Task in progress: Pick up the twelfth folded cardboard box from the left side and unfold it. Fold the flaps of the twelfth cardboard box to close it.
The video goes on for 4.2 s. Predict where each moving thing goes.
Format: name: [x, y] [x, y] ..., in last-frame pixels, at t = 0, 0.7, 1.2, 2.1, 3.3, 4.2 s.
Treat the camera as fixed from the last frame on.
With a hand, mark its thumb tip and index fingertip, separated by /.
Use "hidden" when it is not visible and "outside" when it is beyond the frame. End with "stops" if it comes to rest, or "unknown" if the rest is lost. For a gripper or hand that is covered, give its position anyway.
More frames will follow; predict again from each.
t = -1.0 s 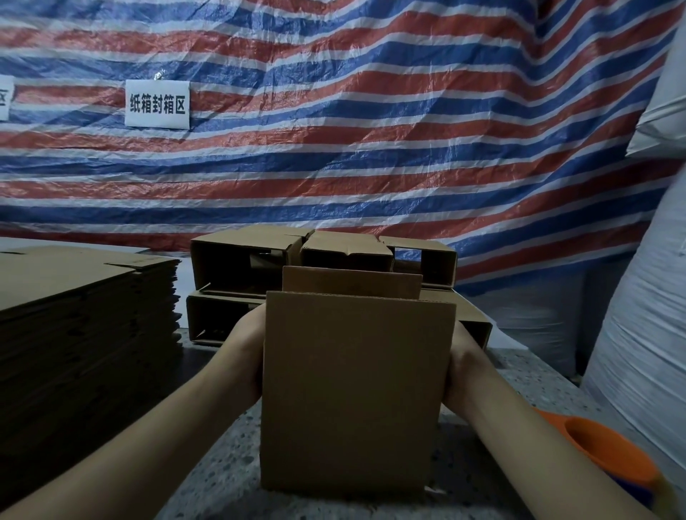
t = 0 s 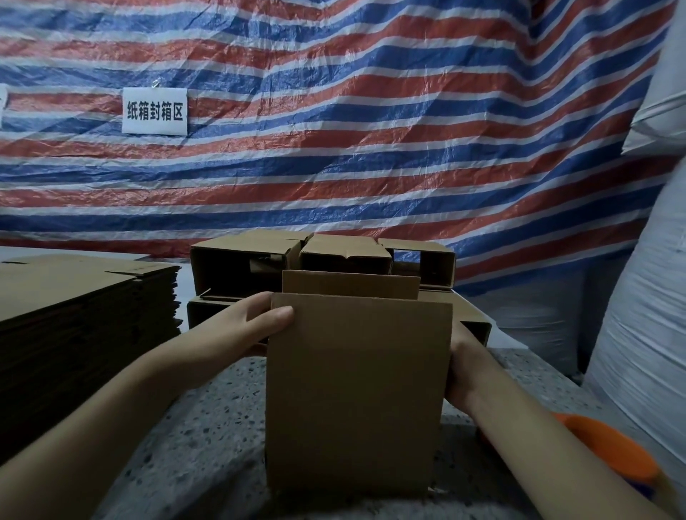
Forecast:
brown cardboard box: [356, 388] [356, 395] [357, 400] [364, 405] [365, 406] [374, 402]
orange and blue tape gun: [609, 456] [609, 456] [609, 456] [609, 456] [555, 458] [392, 259]
left hand: [291, 315]/[307, 309] [308, 319]/[288, 265] [296, 323]/[299, 320] [386, 340]/[380, 287] [383, 357]/[365, 334] [389, 356]/[372, 300]
right hand: [410, 315]/[400, 329] [408, 313]/[406, 275] [408, 314]/[405, 320] [408, 313]/[406, 319] [516, 446]/[554, 456] [385, 203]/[395, 244]

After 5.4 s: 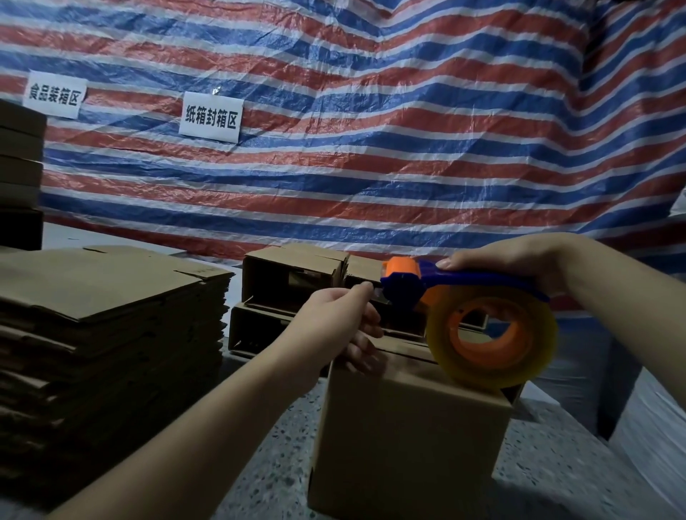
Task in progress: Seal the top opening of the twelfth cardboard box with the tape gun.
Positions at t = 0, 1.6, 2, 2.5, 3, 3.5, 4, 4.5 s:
orange and blue tape gun: [477, 316] [500, 326] [482, 316] [463, 317] [456, 319] [465, 322] stops
left hand: [367, 281]/[378, 318] [351, 310]/[350, 330] [347, 303]/[340, 327] [329, 323]/[329, 337] [329, 323]/[320, 343] [340, 350]/[325, 386] [309, 322]/[317, 345] [364, 337]/[359, 318]
right hand: [441, 271]/[447, 300] [443, 298]/[451, 305] [426, 296]/[452, 305] [411, 300]/[436, 309] [404, 301]/[432, 315] [402, 304]/[424, 317] [401, 303]/[422, 315] [402, 301]/[430, 312]

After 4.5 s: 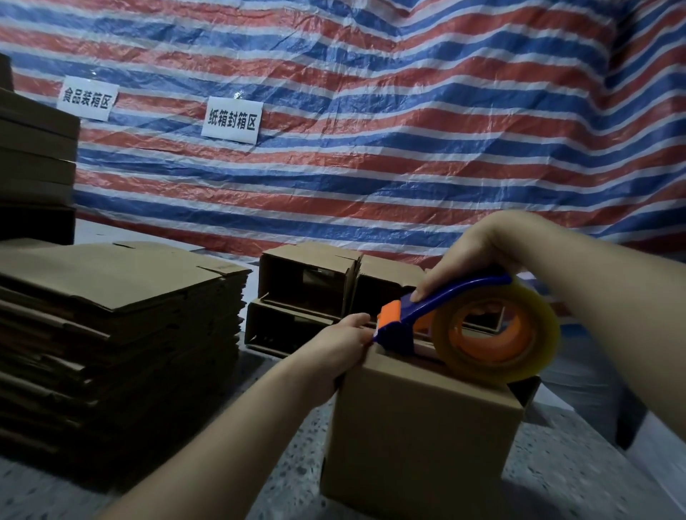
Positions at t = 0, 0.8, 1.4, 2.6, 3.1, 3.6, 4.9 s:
brown cardboard box: [420, 429] [428, 429] [431, 441] [427, 437] [422, 439] stops
orange and blue tape gun: [477, 324] [580, 334] outside outside outside outside outside
left hand: [377, 335]/[372, 316] [379, 305]/[370, 284] [444, 394]/[414, 342] [520, 424]/[471, 355] [541, 436]/[515, 376] [540, 435]/[509, 376] [539, 433]/[523, 364]
right hand: [414, 301]/[442, 312] [459, 320]/[495, 325] [543, 328]/[563, 340] [572, 378]/[600, 397] [563, 380]/[587, 400] [569, 397]/[605, 403] [520, 375]/[476, 426]

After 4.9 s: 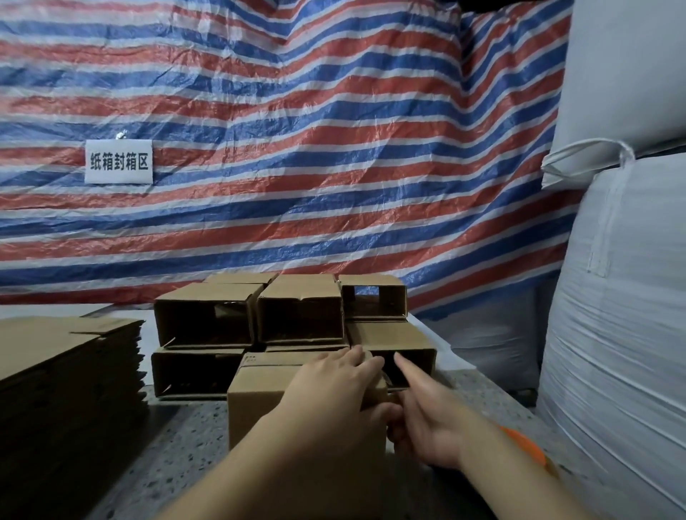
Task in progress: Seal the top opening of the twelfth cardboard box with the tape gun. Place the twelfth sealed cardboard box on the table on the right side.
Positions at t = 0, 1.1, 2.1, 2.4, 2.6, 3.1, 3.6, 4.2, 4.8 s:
brown cardboard box: [308, 440] [308, 440] [314, 415] [324, 451] [326, 469] [325, 473] [372, 372] [420, 293] [388, 304]
left hand: [398, 401]/[387, 346] [392, 416]/[373, 313] [224, 350]/[255, 359] [251, 394]/[269, 420] [249, 424]/[262, 447] [237, 424]/[277, 451] [303, 329]/[310, 332] [385, 300]/[368, 262] [371, 305]/[344, 278]
right hand: [390, 355]/[362, 411] [380, 341]/[340, 362] [390, 360]/[366, 374] [396, 379]/[387, 413] [403, 412]/[390, 439] [400, 432]/[377, 449] [438, 334]/[403, 348] [461, 266]/[442, 276] [423, 284]/[414, 293]

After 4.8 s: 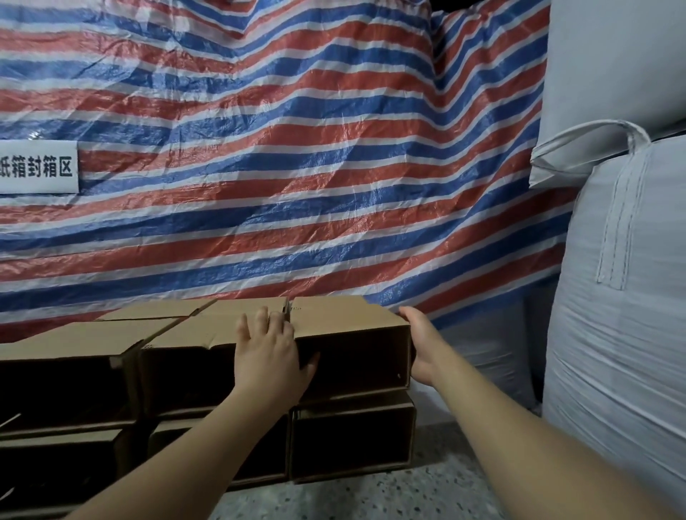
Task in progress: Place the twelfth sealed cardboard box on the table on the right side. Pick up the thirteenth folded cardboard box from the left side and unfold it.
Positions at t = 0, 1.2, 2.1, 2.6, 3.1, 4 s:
left hand: [322, 347]/[285, 308] [293, 365]/[283, 388] outside outside outside outside
right hand: [395, 312]/[383, 325] [417, 282]/[402, 317] outside outside outside outside

